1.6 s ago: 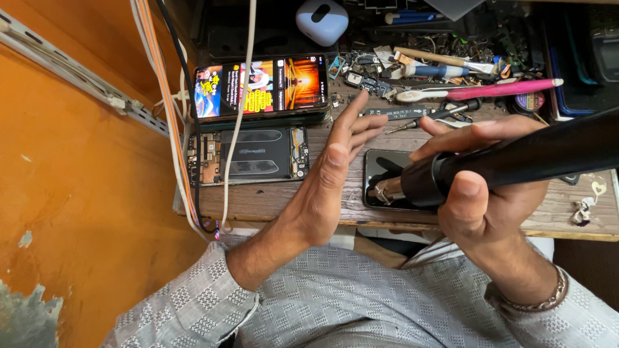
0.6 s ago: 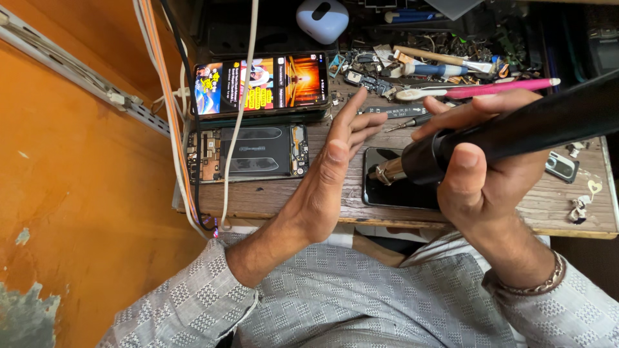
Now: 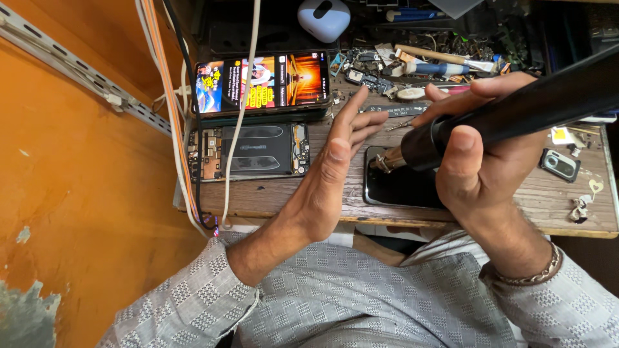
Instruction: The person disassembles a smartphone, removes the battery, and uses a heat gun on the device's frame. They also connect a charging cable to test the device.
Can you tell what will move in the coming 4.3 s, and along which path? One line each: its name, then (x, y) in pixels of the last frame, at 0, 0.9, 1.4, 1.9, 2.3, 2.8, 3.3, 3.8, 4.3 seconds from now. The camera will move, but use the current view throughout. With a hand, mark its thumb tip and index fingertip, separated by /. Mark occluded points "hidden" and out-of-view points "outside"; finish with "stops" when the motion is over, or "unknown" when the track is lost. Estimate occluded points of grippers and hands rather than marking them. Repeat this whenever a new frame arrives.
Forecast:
black heat gun: (509, 114) (511, 96) (514, 90) (522, 92) (538, 100) (617, 97) outside outside outside
right hand: (459, 139)/(481, 88) (465, 118)/(492, 71) (468, 110)/(497, 66) (483, 107)/(510, 65) (497, 113)/(525, 73) (519, 122)/(541, 81) (547, 125)/(574, 80) (564, 125)/(593, 84) (580, 122)/(609, 85)

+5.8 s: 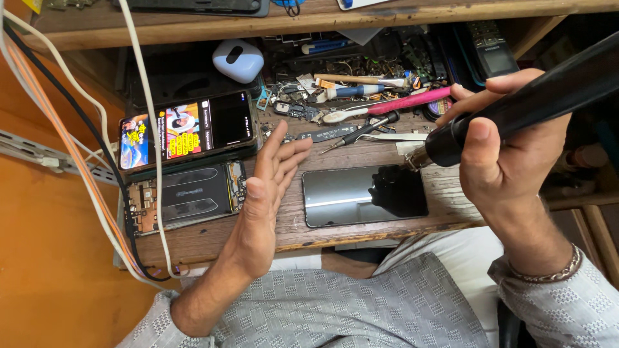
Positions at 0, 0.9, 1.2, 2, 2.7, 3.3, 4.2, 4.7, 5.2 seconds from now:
black heat gun: (524, 106) (529, 105) (527, 105) (550, 105) (547, 114) (550, 127) (546, 132) (545, 142) (560, 143)
right hand: (474, 121)/(499, 88) (486, 118)/(515, 86) (486, 120)/(516, 86) (493, 121)/(524, 90) (488, 135)/(515, 98) (492, 148)/(512, 108) (499, 150)/(521, 109) (497, 156)/(518, 118) (500, 163)/(516, 123)

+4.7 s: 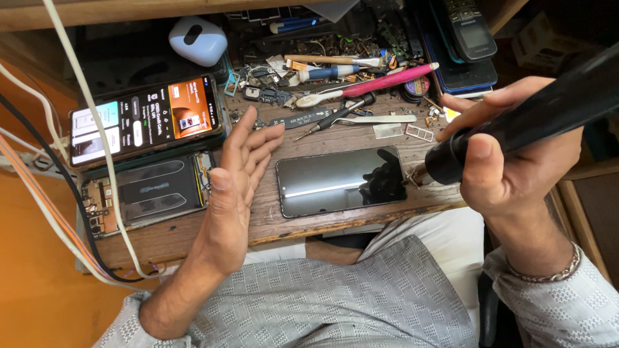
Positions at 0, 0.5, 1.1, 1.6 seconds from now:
black heat gun: (526, 121) (542, 121) (546, 120) (531, 126)
right hand: (477, 138)/(498, 96) (480, 145)/(496, 101) (482, 146)/(494, 97) (469, 152)/(483, 100)

